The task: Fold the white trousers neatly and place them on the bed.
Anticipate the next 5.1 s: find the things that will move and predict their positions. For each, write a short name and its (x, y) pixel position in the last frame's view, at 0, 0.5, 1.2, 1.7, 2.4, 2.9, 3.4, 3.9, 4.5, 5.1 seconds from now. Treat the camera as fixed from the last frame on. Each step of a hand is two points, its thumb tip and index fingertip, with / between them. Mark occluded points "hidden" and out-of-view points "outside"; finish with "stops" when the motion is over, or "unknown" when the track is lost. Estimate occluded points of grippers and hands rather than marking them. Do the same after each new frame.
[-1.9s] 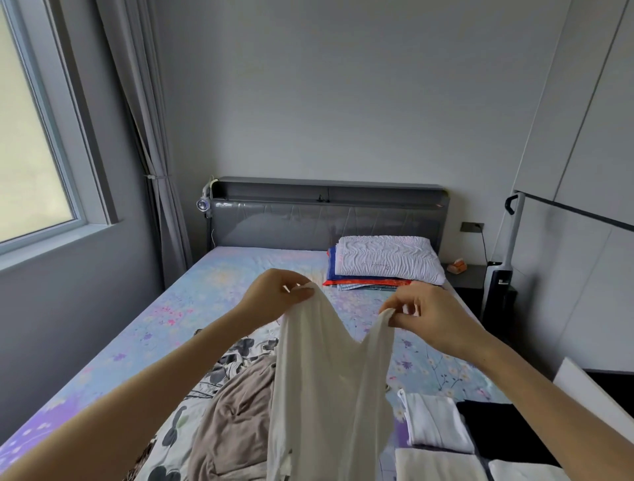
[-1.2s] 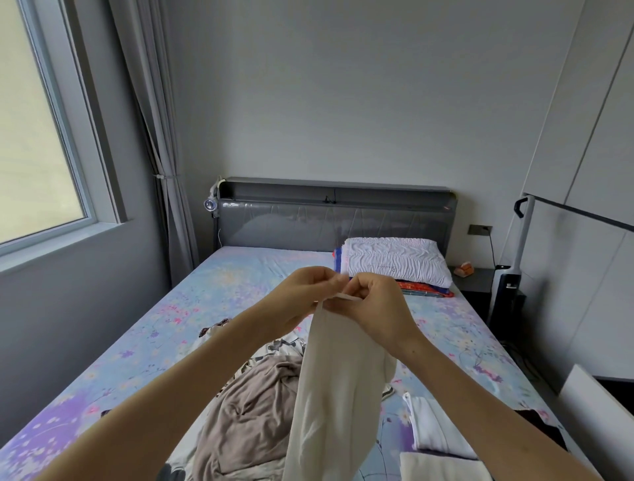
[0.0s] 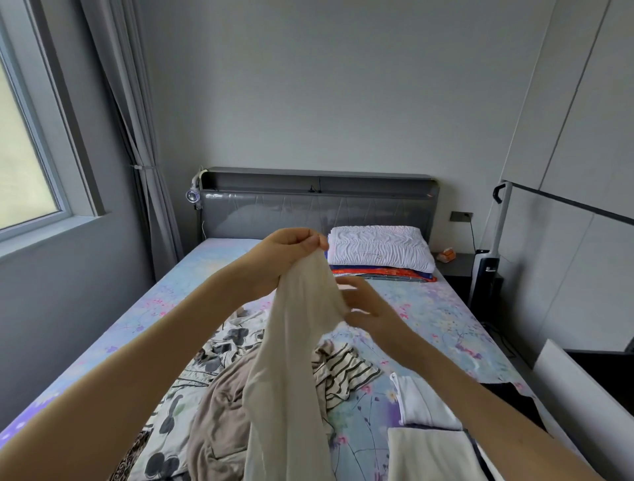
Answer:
white trousers: (292, 367) (290, 381) (289, 372) (294, 376) (296, 393) (331, 375) (361, 376) (374, 353) (348, 289) (329, 463)
left hand: (322, 237)/(327, 251) (323, 259)/(334, 270) (298, 263)/(308, 272) (290, 268)/(300, 270) (305, 332)/(295, 314) (331, 364)/(316, 336) (328, 418)/(315, 424) (252, 337)/(257, 339) (254, 273)/(255, 271) (233, 445)/(238, 445)
right hand: (336, 316)/(328, 287) (311, 287)/(320, 271) (370, 304)/(335, 299) (311, 305)/(314, 304) (327, 275)/(340, 273) (345, 276)/(364, 262) (384, 264)/(412, 247) (416, 314)/(441, 310) (385, 264)/(406, 268) outside/(379, 474)

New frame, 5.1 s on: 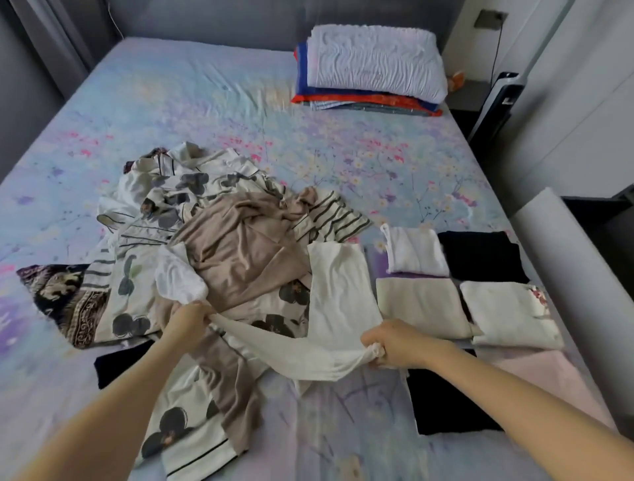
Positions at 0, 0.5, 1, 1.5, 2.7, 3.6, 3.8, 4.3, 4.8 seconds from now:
white trousers: (322, 332) (309, 359) (290, 347) (255, 333) (289, 302) (345, 293) (342, 294) (341, 317) (341, 334)
left hand: (207, 315)/(213, 313) (200, 350)/(205, 347) (181, 311)/(183, 321) (182, 283)/(183, 296) (262, 190)/(260, 189) (319, 262)/(324, 267) (321, 274)/(325, 279) (312, 298)/(320, 296) (323, 416)/(331, 388)
right hand: (370, 361)/(385, 351) (354, 414)/(340, 401) (216, 303)/(220, 296) (167, 268)/(183, 257) (235, 236)/(248, 229) (371, 211)/(365, 208) (354, 229)/(351, 230) (342, 295)/(336, 287) (368, 401)/(356, 396)

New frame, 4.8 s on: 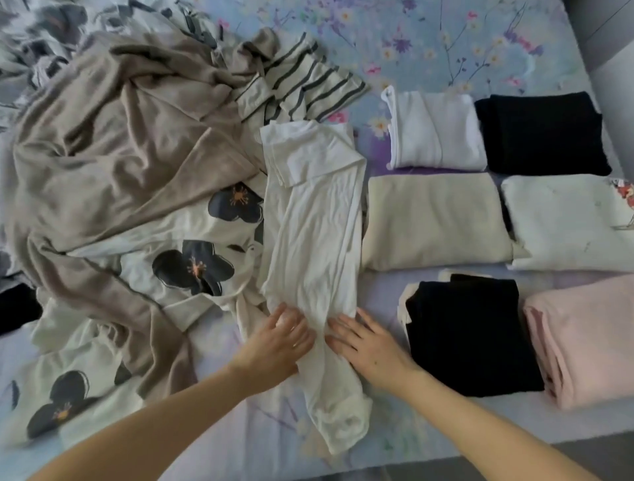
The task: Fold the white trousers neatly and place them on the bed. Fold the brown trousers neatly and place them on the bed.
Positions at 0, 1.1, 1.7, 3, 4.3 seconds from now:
white trousers: (315, 263) (321, 291) (315, 445) (532, 368) (450, 371)
left hand: (286, 371)/(299, 335) (297, 388)/(311, 339) (275, 422)/(296, 398) (439, 324)/(436, 332) outside
right hand: (349, 352)/(335, 342) (346, 385)/(341, 335) (375, 409)/(381, 421) (512, 315)/(520, 333) (109, 288)/(126, 258)

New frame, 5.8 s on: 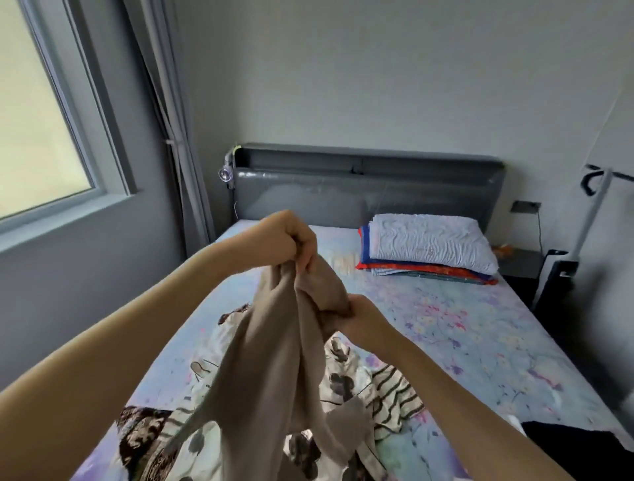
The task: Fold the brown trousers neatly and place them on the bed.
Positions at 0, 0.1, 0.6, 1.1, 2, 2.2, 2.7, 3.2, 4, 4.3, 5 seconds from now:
brown trousers: (277, 367) (280, 351) (396, 360) (388, 357) (410, 416) (418, 415) (391, 426) (423, 427) (455, 453) (471, 442) (462, 468)
left hand: (284, 259)/(300, 272) (279, 241)/(309, 248) (398, 260)/(404, 268) (460, 193)/(445, 206) (462, 313)/(470, 344) (491, 326)/(518, 367) (488, 329)/(532, 370) (467, 433)/(433, 359) outside outside (291, 456)/(285, 447)
right hand: (328, 322)/(330, 325) (354, 300)/(359, 312) (409, 243)/(422, 256) (524, 426)/(555, 431) (558, 407)/(506, 371) (514, 365)/(492, 366) (483, 362)/(505, 341) (479, 307)/(471, 315) (541, 343)/(547, 362) (587, 342)/(580, 359) outside/(620, 464)

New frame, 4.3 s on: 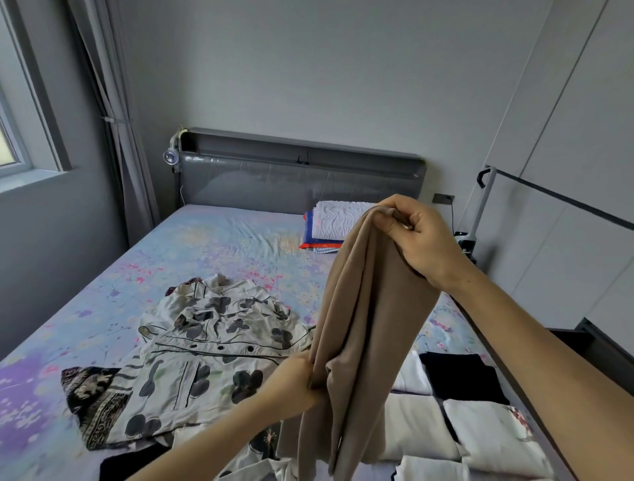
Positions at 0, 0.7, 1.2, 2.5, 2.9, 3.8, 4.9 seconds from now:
brown trousers: (362, 337) (365, 358) (341, 381) (296, 421) (291, 418) (314, 361) (320, 416)
left hand: (324, 384)/(328, 375) (230, 340)/(225, 330) (214, 335)/(227, 338) (227, 395)/(230, 400) (223, 366)/(228, 371) (291, 305)/(296, 312) (307, 414)/(295, 432)
right hand: (370, 213)/(365, 220) (414, 292)/(407, 295) (387, 346)/(387, 354) (339, 479)/outside (292, 421)/(283, 420) (319, 325)/(313, 320) (341, 374)/(347, 384)

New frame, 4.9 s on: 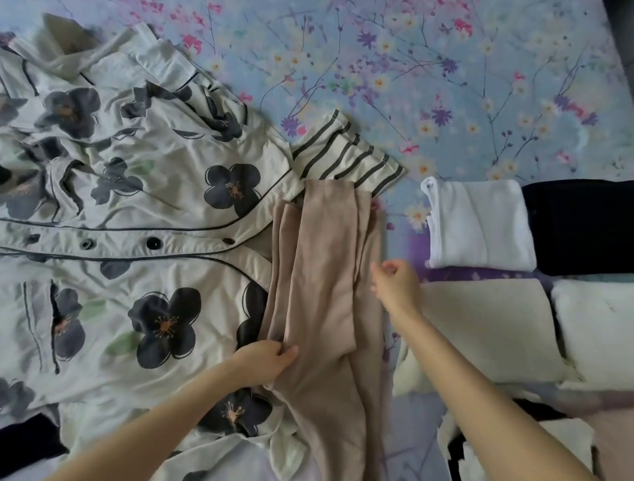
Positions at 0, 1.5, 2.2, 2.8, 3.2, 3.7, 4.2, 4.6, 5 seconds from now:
brown trousers: (325, 332) outside (345, 464) outside outside outside (562, 379) (525, 353) (532, 361)
left hand: (301, 342)/(284, 357) outside outside outside outside outside/(365, 480) (469, 327)/(456, 327) (407, 330)/(417, 335) (215, 360)/(218, 347)
right hand: (366, 259)/(374, 270) outside outside outside (386, 466)/(415, 447) outside (583, 338)/(582, 330) (464, 329)/(475, 297) (322, 336)/(323, 311)

